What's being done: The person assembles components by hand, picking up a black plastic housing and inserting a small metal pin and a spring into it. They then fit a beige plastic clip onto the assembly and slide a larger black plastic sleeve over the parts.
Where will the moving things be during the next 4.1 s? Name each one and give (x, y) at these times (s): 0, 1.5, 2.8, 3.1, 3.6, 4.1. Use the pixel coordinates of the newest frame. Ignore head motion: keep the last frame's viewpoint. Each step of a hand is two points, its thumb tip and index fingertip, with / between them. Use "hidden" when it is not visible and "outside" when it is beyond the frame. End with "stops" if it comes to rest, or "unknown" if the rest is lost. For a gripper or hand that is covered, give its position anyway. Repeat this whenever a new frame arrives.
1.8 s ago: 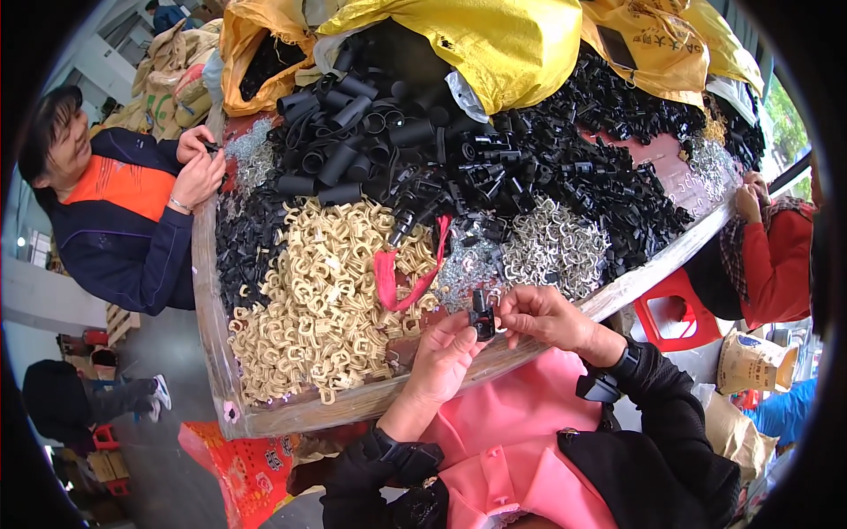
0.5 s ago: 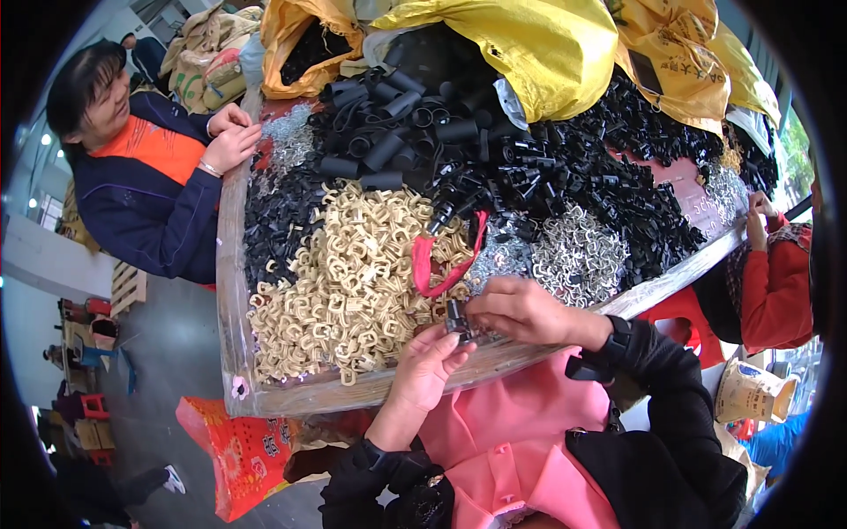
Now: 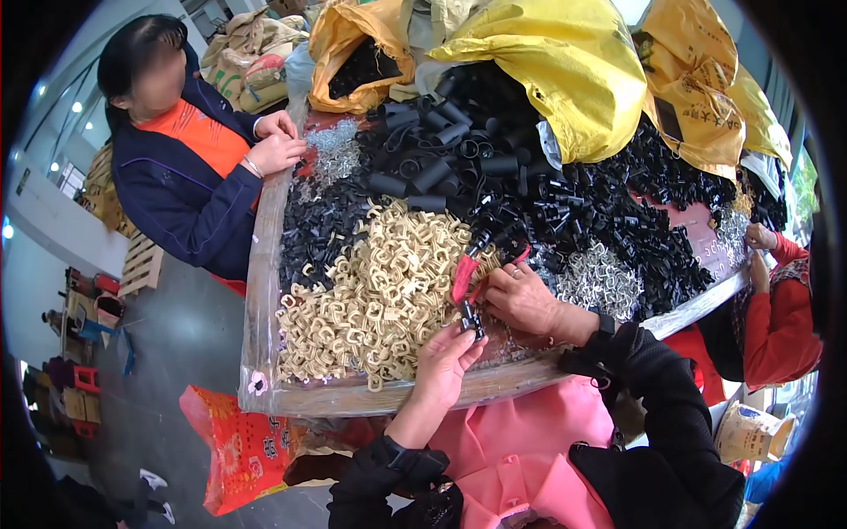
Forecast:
black plastic housing: (471, 320) (517, 337) (528, 333) (524, 342) (486, 316) (518, 298)
beige plastic clip: hidden (522, 349) hidden hidden (488, 327) (506, 303)
left hand: (468, 334)/(469, 323) (510, 352)/(515, 342) (519, 342)/(526, 331) (513, 345)/(525, 339) (481, 322)/(484, 310) (499, 305)/(502, 289)
right hand: (494, 307)/(492, 298) (528, 345)/(531, 342) (531, 353)/(531, 329) (531, 354)/(535, 335) (512, 181)/(511, 161) (573, 270)/(553, 276)

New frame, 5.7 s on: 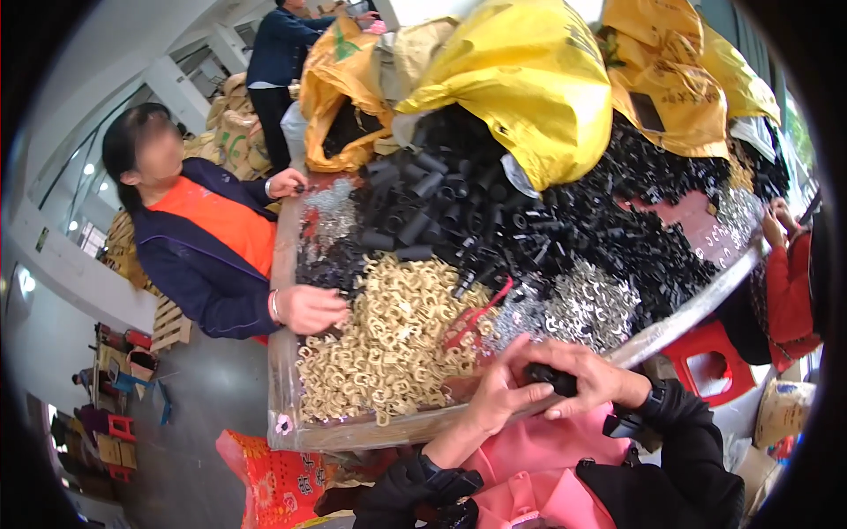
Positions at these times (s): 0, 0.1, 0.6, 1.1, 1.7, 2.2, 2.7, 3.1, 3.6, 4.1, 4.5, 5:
black plastic housing: hidden hidden hidden hidden (481, 355) (478, 358) (503, 366) (501, 364) (499, 366) (487, 353) (505, 365) (507, 360)
black plastic sleeve: (552, 380) (553, 372) (596, 379) (611, 361) hidden hidden hidden hidden hidden hidden hidden hidden
left hand: (547, 385)/(532, 336) (548, 384)/(535, 332) (574, 384)/(570, 350) (490, 267)/(487, 247) (484, 359)/(483, 350) (496, 359)/(488, 352) (507, 372)/(509, 350) (511, 362)/(507, 354) (517, 360)/(514, 361) (513, 356)/(511, 359) (525, 360)/(518, 353) (510, 361)/(517, 354)
right hand: (549, 420)/(524, 355) (553, 417)/(531, 342) (591, 407)/(582, 371) (599, 370)/(598, 349) (517, 356)/(526, 345) (519, 361)/(526, 348) (520, 357)/(521, 354) (519, 354)/(520, 362) (525, 358)/(531, 369) (529, 350)/(531, 349) (533, 345)/(532, 358) (529, 361)/(534, 361)

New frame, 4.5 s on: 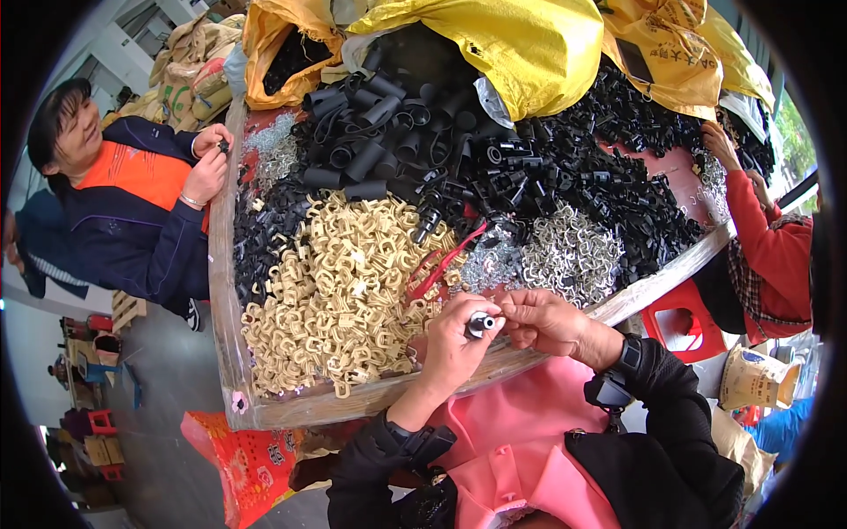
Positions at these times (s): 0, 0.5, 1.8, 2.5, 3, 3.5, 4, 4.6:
black plastic housing: (479, 324) (481, 319) (494, 321) (496, 316) (494, 314) (497, 319) (500, 322) (473, 331)
small curved metal pin: hidden hidden hidden (552, 265) (506, 311) (511, 321) hidden hidden
left hand: (502, 319)/(493, 310) (485, 320)/(493, 312) (482, 328)/(496, 319) (487, 326)/(497, 312) (486, 326)/(494, 306) (488, 332)/(496, 310) (486, 331)/(497, 315) (470, 347)/(473, 327)
right hand: (510, 300)/(510, 316) (507, 320)/(513, 320) (533, 299)/(532, 284) (556, 266)/(556, 271) (517, 316)/(516, 323) (518, 313)/(520, 319) (520, 332)/(523, 324) (497, 345)/(495, 331)

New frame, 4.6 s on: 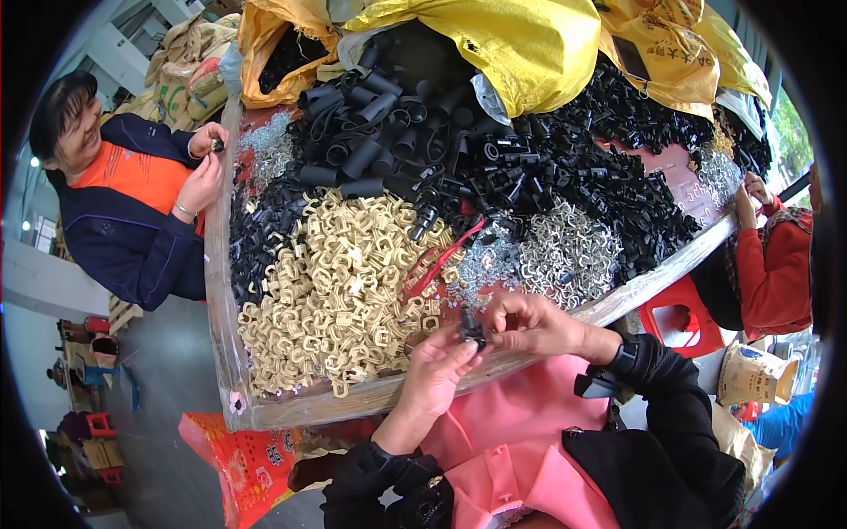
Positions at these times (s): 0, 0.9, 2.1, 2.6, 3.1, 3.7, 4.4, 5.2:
black plastic housing: (471, 328) (479, 317) (472, 309) (478, 312) (500, 309) (505, 318) (414, 316) (471, 318)
beige plastic clip: hidden (488, 328) (474, 318) (481, 320) (503, 318) (460, 324) (411, 329) (467, 319)
small black plastic clip: hidden hidden hidden hidden (518, 313) (507, 329) hidden hidden
left hand: (468, 344)/(471, 324) (474, 331)/(479, 316) (464, 319)/(475, 309) (474, 323)/(482, 312) (499, 325)/(502, 306) (498, 325)/(511, 319) (403, 324)/(410, 305) (463, 320)/(465, 297)
right hand: (496, 342)/(493, 328) (491, 319)/(489, 326) (612, 233)/(618, 228) (618, 236)/(618, 228) (526, 318)/(514, 303) (510, 347)/(505, 312) (392, 172)/(382, 161) (527, 332)/(505, 290)

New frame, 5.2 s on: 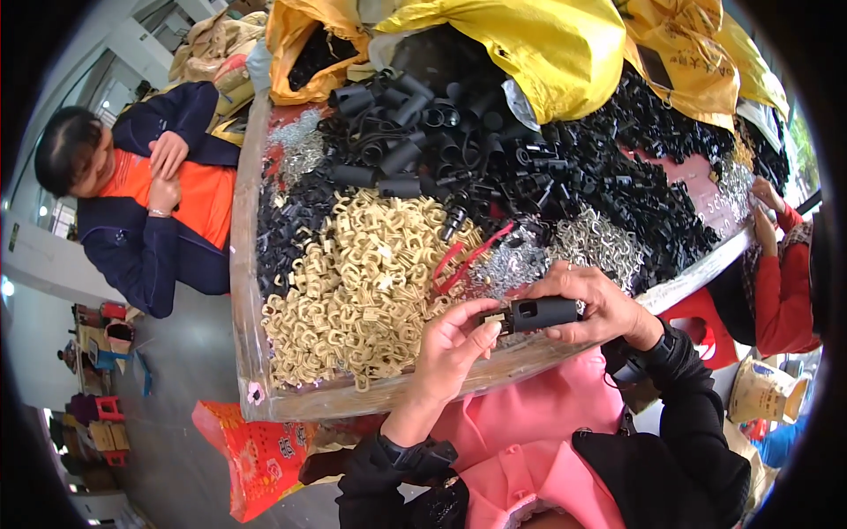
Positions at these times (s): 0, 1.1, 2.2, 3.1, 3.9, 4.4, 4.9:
black plastic housing: (498, 320) (491, 336) hidden hidden hidden hidden hidden
black plastic housing: hidden hidden hidden (469, 306) (505, 322) (523, 319) (526, 333)
black plastic sleeve: (544, 313) (525, 339) (637, 350) hidden hidden hidden hidden
left hand: (490, 322)/(492, 299) (508, 345)/(487, 299) (570, 231)/(568, 212) (470, 314)/(467, 303) (528, 323)/(523, 320) (514, 322)/(525, 306) (521, 336)/(531, 323)
right hand: (552, 337)/(532, 294) (530, 373)/(513, 310) (638, 368)/(639, 342) (514, 313)/(520, 301) (537, 316)/(535, 325) (544, 333)/(541, 319) (542, 344)/(536, 334)

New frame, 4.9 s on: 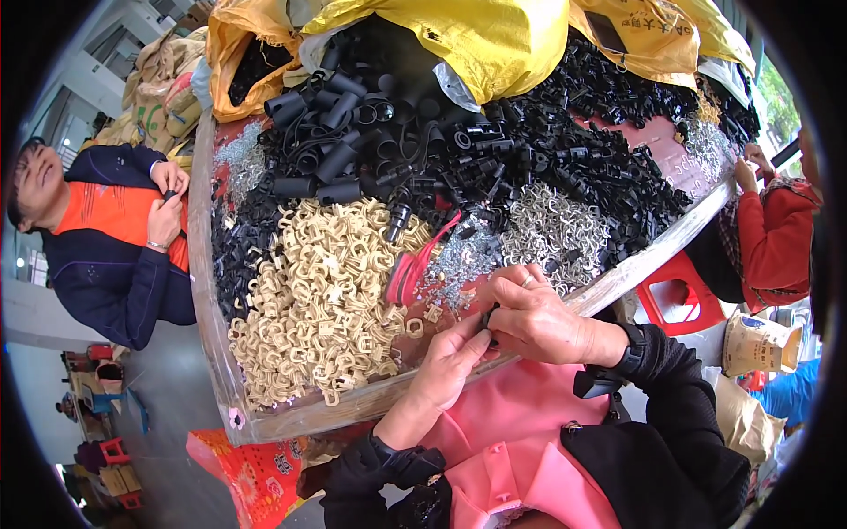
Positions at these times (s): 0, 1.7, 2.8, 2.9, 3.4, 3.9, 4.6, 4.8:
black plastic housing: (488, 325) (488, 290) (478, 305) (480, 306) (487, 315) (483, 323) (394, 337) (394, 335)
small curved metal pin: hidden (498, 288) (490, 310) (489, 309) hidden hidden hidden hidden
left hand: (484, 330)/(494, 314) (480, 305)/(484, 288) (463, 315)/(474, 300) (468, 317)/(480, 302) (475, 326)/(486, 309) (473, 337)/(484, 321) (388, 352)/(395, 338) (389, 349)/(395, 336)
right hand: (507, 336)/(498, 327) (497, 297)/(491, 292) (502, 310)/(505, 313) (502, 317)/(505, 314) (508, 334)/(516, 323) (500, 344)/(511, 325) (446, 307)/(436, 296) (444, 297)/(429, 285)

